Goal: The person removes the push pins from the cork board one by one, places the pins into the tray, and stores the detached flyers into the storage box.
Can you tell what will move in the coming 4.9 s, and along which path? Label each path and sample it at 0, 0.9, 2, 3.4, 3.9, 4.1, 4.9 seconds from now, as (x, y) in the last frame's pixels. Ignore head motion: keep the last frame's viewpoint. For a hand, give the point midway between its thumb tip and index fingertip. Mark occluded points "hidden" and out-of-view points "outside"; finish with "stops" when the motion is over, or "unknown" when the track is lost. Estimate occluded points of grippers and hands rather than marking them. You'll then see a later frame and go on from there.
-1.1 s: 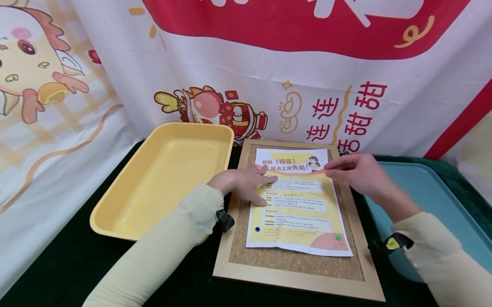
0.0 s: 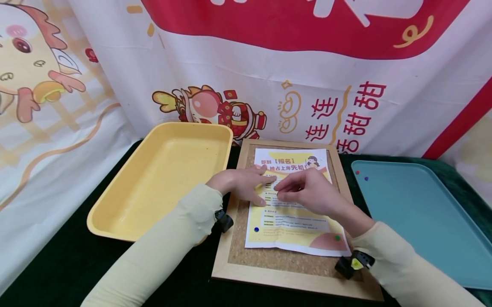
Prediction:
blue push pin: (257, 229) (257, 229) hidden hidden hidden hidden (265, 213)
right hand: (273, 194) (255, 226) (253, 231) (253, 230) (255, 230) (255, 228) (262, 215)

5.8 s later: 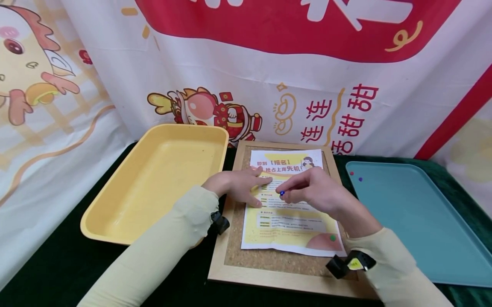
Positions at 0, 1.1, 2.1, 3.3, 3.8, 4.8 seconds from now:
blue push pin: (282, 194) (308, 180) (331, 174) (349, 178) (358, 178) (367, 181)
right hand: (276, 194) (301, 179) (326, 173) (343, 174) (352, 173) (363, 176)

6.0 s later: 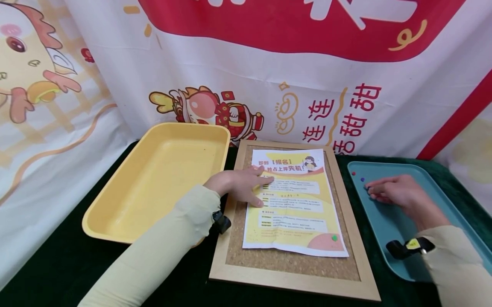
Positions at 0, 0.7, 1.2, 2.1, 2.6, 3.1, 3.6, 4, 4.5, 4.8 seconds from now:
right hand: (366, 185) (367, 184) (366, 184) (367, 181) (365, 183) (355, 189) (346, 197) (343, 202) (336, 217) (333, 224)

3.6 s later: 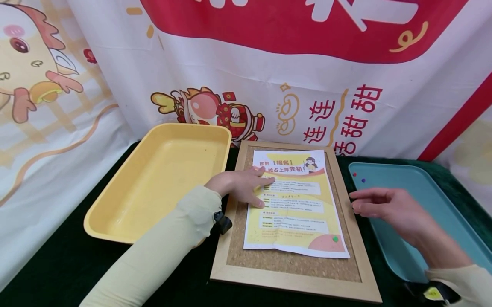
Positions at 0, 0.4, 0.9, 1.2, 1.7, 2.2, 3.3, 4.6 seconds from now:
right hand: (347, 197) (345, 203) (337, 218) (334, 225) (332, 234) (330, 235) (331, 237) (333, 232)

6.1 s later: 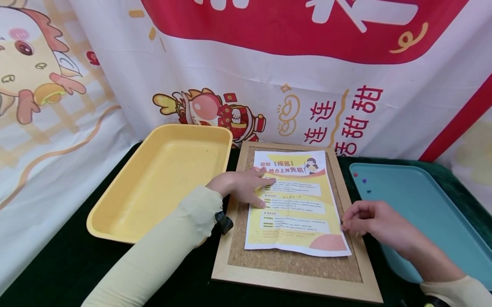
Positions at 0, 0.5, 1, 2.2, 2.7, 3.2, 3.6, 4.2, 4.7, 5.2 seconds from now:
green push pin: (343, 227) hidden hidden hidden hidden (377, 182) (377, 187) stops
right hand: (340, 221) (347, 205) (353, 191) (364, 175) (369, 176) (373, 178) (375, 182) stops

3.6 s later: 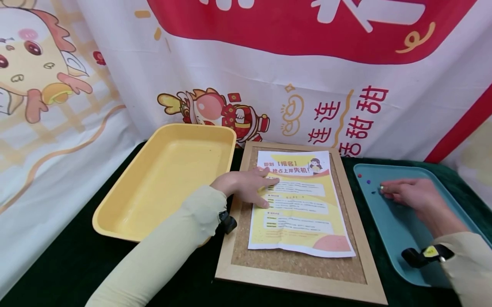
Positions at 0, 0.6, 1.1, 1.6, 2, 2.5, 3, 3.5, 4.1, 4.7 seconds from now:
right hand: (379, 183) (378, 186) (379, 185) (379, 185) (379, 186) (378, 187) (377, 183) (344, 162) (327, 159) (325, 168)

